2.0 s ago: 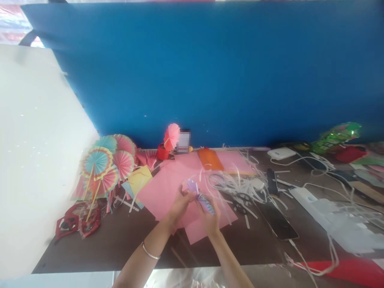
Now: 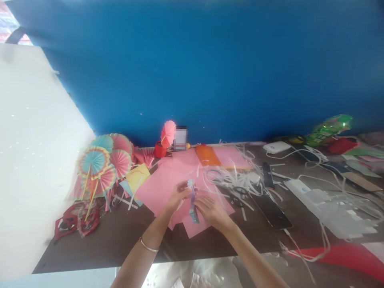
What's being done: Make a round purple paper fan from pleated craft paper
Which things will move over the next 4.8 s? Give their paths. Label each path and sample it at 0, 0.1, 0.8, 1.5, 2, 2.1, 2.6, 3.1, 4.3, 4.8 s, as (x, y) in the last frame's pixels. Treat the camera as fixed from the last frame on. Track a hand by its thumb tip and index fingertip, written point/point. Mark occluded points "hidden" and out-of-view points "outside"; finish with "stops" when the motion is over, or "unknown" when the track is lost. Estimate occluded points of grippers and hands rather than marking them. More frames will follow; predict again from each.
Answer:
purple pleated paper fan: (193, 202) (193, 202) (191, 200) (191, 193) (191, 192) (190, 192) (190, 191) (191, 189) (185, 187) (184, 184)
left hand: (192, 189)/(194, 183) (192, 187)/(194, 184) (189, 186)/(190, 187) (189, 187)/(192, 188) (188, 187)/(192, 188) (188, 187)/(192, 188) (187, 186)/(190, 186) (197, 200)/(191, 182) (186, 186)/(185, 185) (187, 184)/(187, 184)
right hand: (198, 206)/(192, 206) (198, 205)/(191, 206) (193, 201)/(191, 201) (196, 199)/(193, 200) (196, 198)/(193, 201) (196, 197)/(193, 201) (195, 197)/(194, 200) (197, 194)/(198, 199) (186, 189)/(188, 193) (189, 187)/(187, 193)

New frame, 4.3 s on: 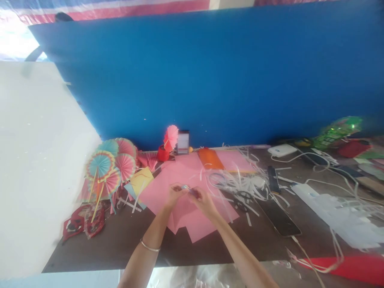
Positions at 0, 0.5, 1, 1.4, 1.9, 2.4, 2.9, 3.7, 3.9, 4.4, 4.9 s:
purple pleated paper fan: (187, 190) (186, 187) (190, 183) (191, 178) (192, 179) (190, 190) (191, 192) (194, 194) (193, 196) (193, 195) (194, 193)
left hand: (189, 190)/(187, 188) (189, 188)/(190, 187) (188, 187)/(185, 181) (182, 180)/(180, 179) (183, 183)/(180, 180) (189, 189)/(188, 185) (187, 188)/(185, 188) (188, 189)/(188, 187) (189, 190)/(189, 188) (186, 188)/(186, 185) (185, 185)/(185, 187)
right hand: (189, 192)/(191, 196) (191, 191)/(190, 196) (193, 185)/(191, 182) (200, 183)/(200, 181) (201, 183)/(200, 183) (195, 190)/(196, 180) (196, 189)/(196, 190) (198, 190)/(197, 180) (196, 192)/(195, 189) (198, 187)/(199, 189) (202, 185)/(202, 187)

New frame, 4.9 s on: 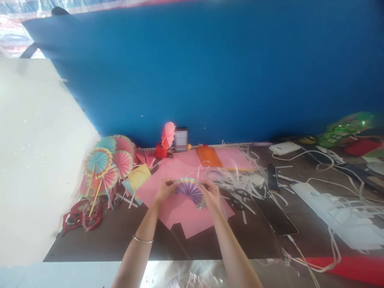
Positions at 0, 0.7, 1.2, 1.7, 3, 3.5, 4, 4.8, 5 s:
purple pleated paper fan: (190, 190) (193, 200) (192, 199) (189, 188) (183, 198) (188, 199) (185, 206) stops
left hand: (181, 182)/(181, 184) (183, 186)/(184, 184) (182, 185)/(182, 187) (176, 180)/(178, 179) (187, 187)/(187, 176) (183, 185)/(183, 181) (187, 189)/(185, 188) (181, 190)/(182, 184) (179, 190)/(182, 187)
right hand: (197, 183)/(198, 184) (186, 188)/(184, 184) (187, 185)/(188, 188) (197, 185)/(197, 184) (196, 189)/(195, 188) (200, 188)/(200, 189) (192, 189)/(193, 192) (193, 190)/(192, 187) (194, 188)/(194, 186)

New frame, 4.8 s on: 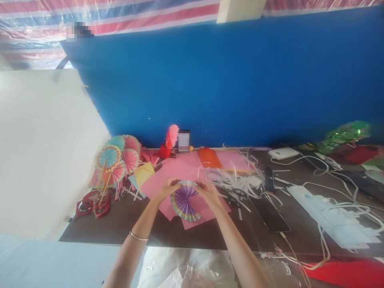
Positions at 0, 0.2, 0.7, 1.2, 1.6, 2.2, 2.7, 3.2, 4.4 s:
purple pleated paper fan: (186, 199) (187, 199) (186, 201) (185, 198) (183, 191) (186, 185) (169, 183) (157, 181) (154, 187)
left hand: (182, 185)/(184, 180) (180, 185)/(183, 183) (177, 187)/(181, 185) (177, 185)/(179, 184) (174, 178)/(174, 174) (176, 187)/(172, 179) (161, 179)/(158, 173) (151, 176)/(150, 172) (141, 182)/(139, 187)
right hand: (193, 185)/(192, 184) (194, 184)/(194, 183) (195, 186)/(194, 184) (195, 190)/(194, 187) (192, 199)/(191, 195) (198, 191)/(196, 191) (197, 193)/(195, 193) (200, 194)/(198, 196) (200, 193)/(199, 194)

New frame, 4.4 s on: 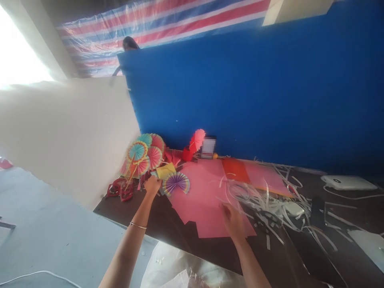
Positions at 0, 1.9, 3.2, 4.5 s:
yellow paper sheet: (166, 172) (202, 205) (209, 206) (203, 195)
left hand: (161, 180)/(159, 184) (196, 215)/(202, 214) (195, 203)/(199, 202) (192, 199)/(198, 201)

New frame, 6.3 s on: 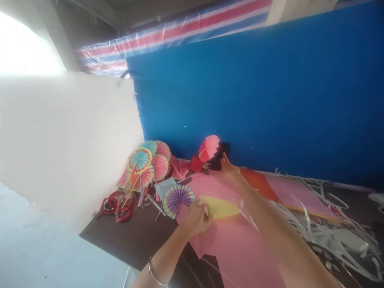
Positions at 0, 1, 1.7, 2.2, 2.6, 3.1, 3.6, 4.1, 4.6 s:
left hand: (204, 218)/(205, 218) (206, 221)/(217, 222) (205, 219)/(212, 221) (204, 216)/(210, 220) (205, 214)/(206, 219) (205, 215)/(206, 219) (206, 219)/(218, 220) (210, 233)/(223, 227) unknown
right hand: (221, 164)/(220, 162) (230, 226)/(232, 231) (234, 226)/(234, 230) (233, 223)/(230, 222) (233, 222)/(234, 227) (234, 223)/(234, 226) (234, 223)/(234, 226) (228, 222)/(234, 228) (242, 227)/(233, 219)

